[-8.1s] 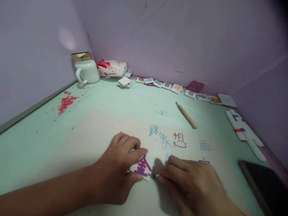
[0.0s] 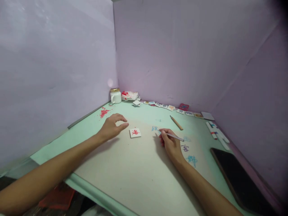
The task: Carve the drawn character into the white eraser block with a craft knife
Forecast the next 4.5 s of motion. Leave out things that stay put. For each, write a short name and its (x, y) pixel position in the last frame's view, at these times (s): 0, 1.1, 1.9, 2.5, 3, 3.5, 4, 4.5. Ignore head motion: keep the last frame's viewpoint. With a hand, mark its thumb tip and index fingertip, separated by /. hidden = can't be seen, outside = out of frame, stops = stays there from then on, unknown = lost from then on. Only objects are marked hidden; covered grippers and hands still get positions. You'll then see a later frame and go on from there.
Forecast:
white eraser block with purple character: (135, 133) (144, 135) (145, 140) stops
silver craft knife: hidden (172, 139) (174, 145) (165, 147) (167, 145) (168, 144) (169, 144) (163, 141)
left hand: (128, 124)/(127, 118) (139, 130)/(141, 124) (142, 143)/(148, 136) (143, 142)/(148, 134) stops

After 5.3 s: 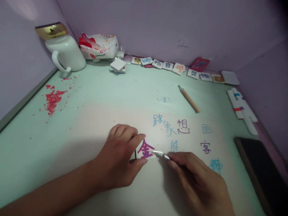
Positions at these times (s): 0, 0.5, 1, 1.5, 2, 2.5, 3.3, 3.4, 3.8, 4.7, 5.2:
silver craft knife: (176, 162) (177, 164) (174, 163) (173, 163) (174, 164) (172, 161) (176, 162) (179, 164) (179, 162) (193, 175) (193, 166)
right hand: (174, 163)/(167, 160) (171, 163)/(164, 159) (169, 163)/(163, 157) (167, 160)/(162, 157) (167, 159)/(162, 157) (169, 160)/(164, 154) (168, 159)/(162, 156) (169, 159)/(163, 158) (173, 163)/(166, 160) (174, 161)/(167, 159) (171, 158)/(165, 155)

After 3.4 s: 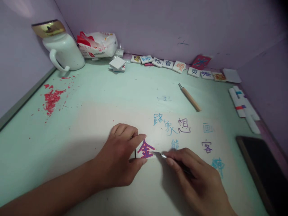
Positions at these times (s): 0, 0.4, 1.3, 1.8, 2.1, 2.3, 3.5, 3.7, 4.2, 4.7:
silver craft knife: (180, 164) (180, 162) (195, 176) (195, 166) (196, 166) (195, 166) (193, 167) (193, 168) (195, 170) (189, 172)
right hand: (170, 159)/(163, 158) (173, 162)/(167, 159) (175, 161)/(168, 159) (172, 157)/(165, 155) (171, 157)/(164, 155) (169, 158)/(163, 156) (166, 158)/(157, 157) (166, 157)/(158, 157) (171, 161)/(164, 160) (167, 162)/(158, 160)

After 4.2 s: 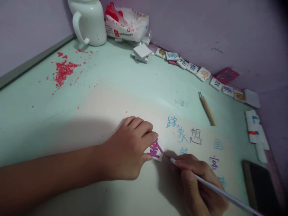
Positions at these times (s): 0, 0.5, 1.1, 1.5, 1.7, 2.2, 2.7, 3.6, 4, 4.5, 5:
silver craft knife: (211, 186) (204, 186) (206, 187) (208, 187) (213, 185) (211, 184) (211, 184) (214, 183) (219, 181) (220, 179) (216, 182)
right hand: (181, 169)/(175, 166) (177, 168)/(169, 164) (176, 169)/(170, 165) (177, 169)/(170, 166) (179, 167)/(172, 166) (176, 165)/(169, 164) (178, 165)/(172, 164) (177, 163)/(171, 161) (180, 163)/(174, 163) stops

